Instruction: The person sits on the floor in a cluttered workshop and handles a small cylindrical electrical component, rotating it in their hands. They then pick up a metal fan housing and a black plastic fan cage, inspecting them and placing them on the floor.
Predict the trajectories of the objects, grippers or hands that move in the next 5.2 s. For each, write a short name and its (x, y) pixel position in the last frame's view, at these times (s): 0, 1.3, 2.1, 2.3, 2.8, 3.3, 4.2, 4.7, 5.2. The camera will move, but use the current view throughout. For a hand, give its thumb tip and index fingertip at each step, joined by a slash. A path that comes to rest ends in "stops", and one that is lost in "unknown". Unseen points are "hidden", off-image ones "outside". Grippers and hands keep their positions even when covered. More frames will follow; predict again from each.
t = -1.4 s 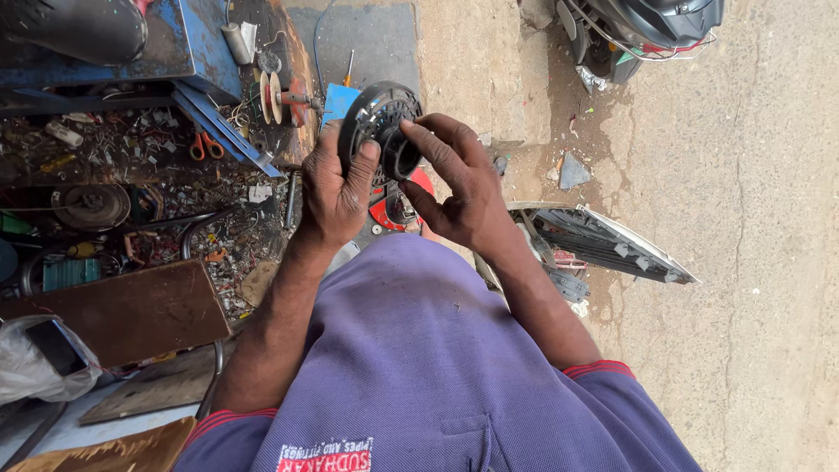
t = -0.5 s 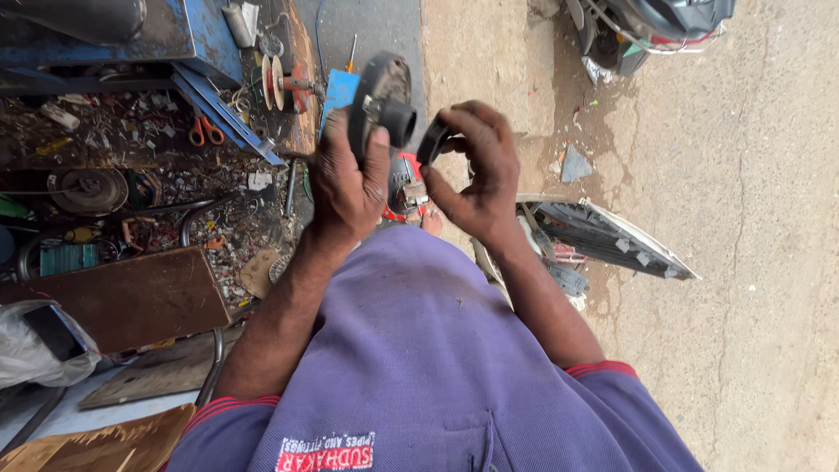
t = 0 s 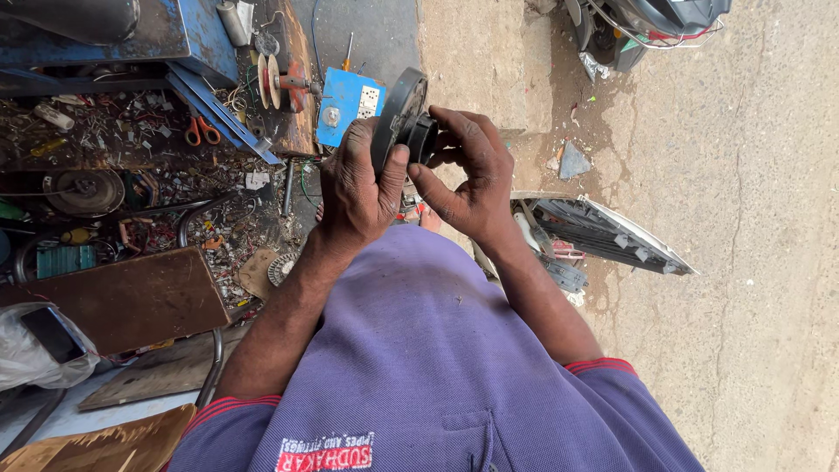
round black perforated fan housing: (400, 121) (403, 125) (407, 132) (404, 144) (375, 142) (346, 136) (345, 134) (363, 147) (367, 137)
black plastic ring nut: (423, 139) (426, 145) (427, 150) (424, 164) (394, 153) (377, 142) (379, 147) (382, 156) (385, 146)
left hand: (403, 153)/(378, 123) (406, 157)/(385, 133) (411, 170)/(390, 141) (400, 171)/(382, 144) (377, 166)/(358, 146) (349, 163)/(321, 134) (344, 167)/(321, 141) (351, 162)/(329, 139) (365, 162)/(346, 137)
right hand: (414, 168)/(434, 110) (410, 177)/(437, 115) (455, 139)/(435, 130) (444, 131)/(420, 156) (411, 153)/(425, 123) (388, 140)/(364, 193) (392, 170)/(398, 135) (406, 156)/(404, 140) (380, 190)/(413, 135)

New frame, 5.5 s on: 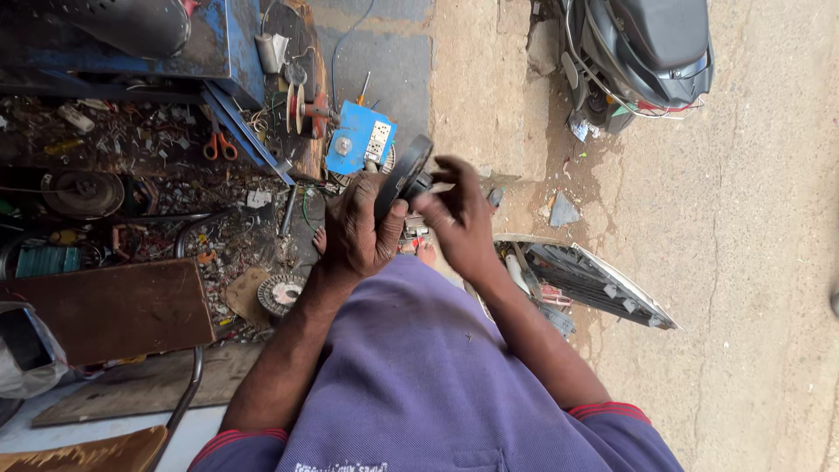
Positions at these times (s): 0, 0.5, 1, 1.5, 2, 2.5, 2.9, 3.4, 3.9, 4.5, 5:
round black perforated fan housing: (404, 177) (397, 177) (389, 175) (384, 166) (381, 176) (376, 170) (379, 179) (384, 180) (410, 221) (361, 203) (301, 201)
black plastic ring nut: (418, 187) (411, 187) (403, 186) (397, 178) (395, 185) (390, 180) (391, 192) (404, 192) hidden hidden hidden
small pale cylindrical component: (371, 168) (365, 168) (369, 166) (366, 160) hidden hidden hidden hidden hidden (261, 239) (121, 254)
left hand: (402, 202)/(385, 176) (399, 204)/(378, 178) (387, 199)/(373, 177) (383, 193)/(368, 170) (379, 199)/(365, 175) (376, 199)/(359, 166) (378, 201)/(362, 172) (380, 209)/(367, 185) (425, 242)/(411, 223) (271, 230)/(257, 217) (109, 242)/(106, 228)
right hand: (425, 200)/(444, 164) (401, 199)/(423, 169) (424, 163)/(401, 201) (395, 211)/(419, 164) (385, 211)/(400, 172) (393, 198)/(405, 179) (388, 219)/(398, 174) (391, 211)/(411, 173) (419, 220)/(412, 208) (382, 210)/(360, 178) (328, 210)/(308, 189)

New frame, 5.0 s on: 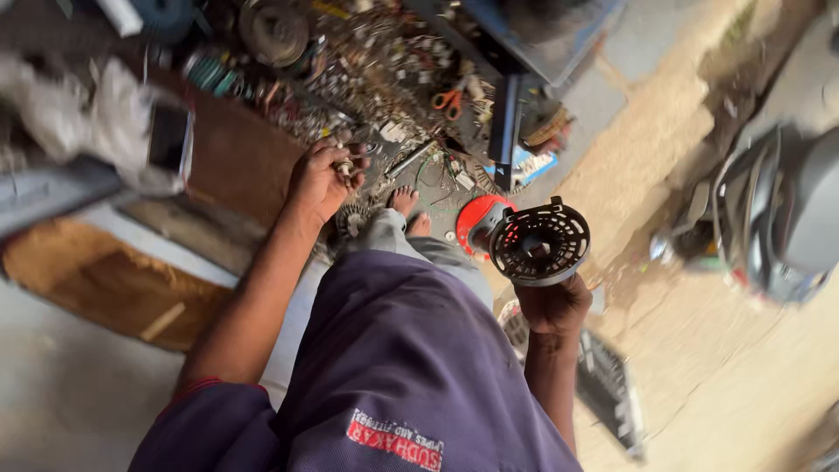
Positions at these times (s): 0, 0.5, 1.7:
round black perforated fan housing: (539, 244) (500, 268) (318, 128)
small pale cylindrical component: (343, 167) (366, 99) (293, 30)
left hand: (343, 151)/(346, 136) (371, 82)/(381, 83) (292, 43)/(302, 27)
right hand: (565, 273)/(549, 236) (528, 272)/(520, 253) (321, 152)/(327, 128)

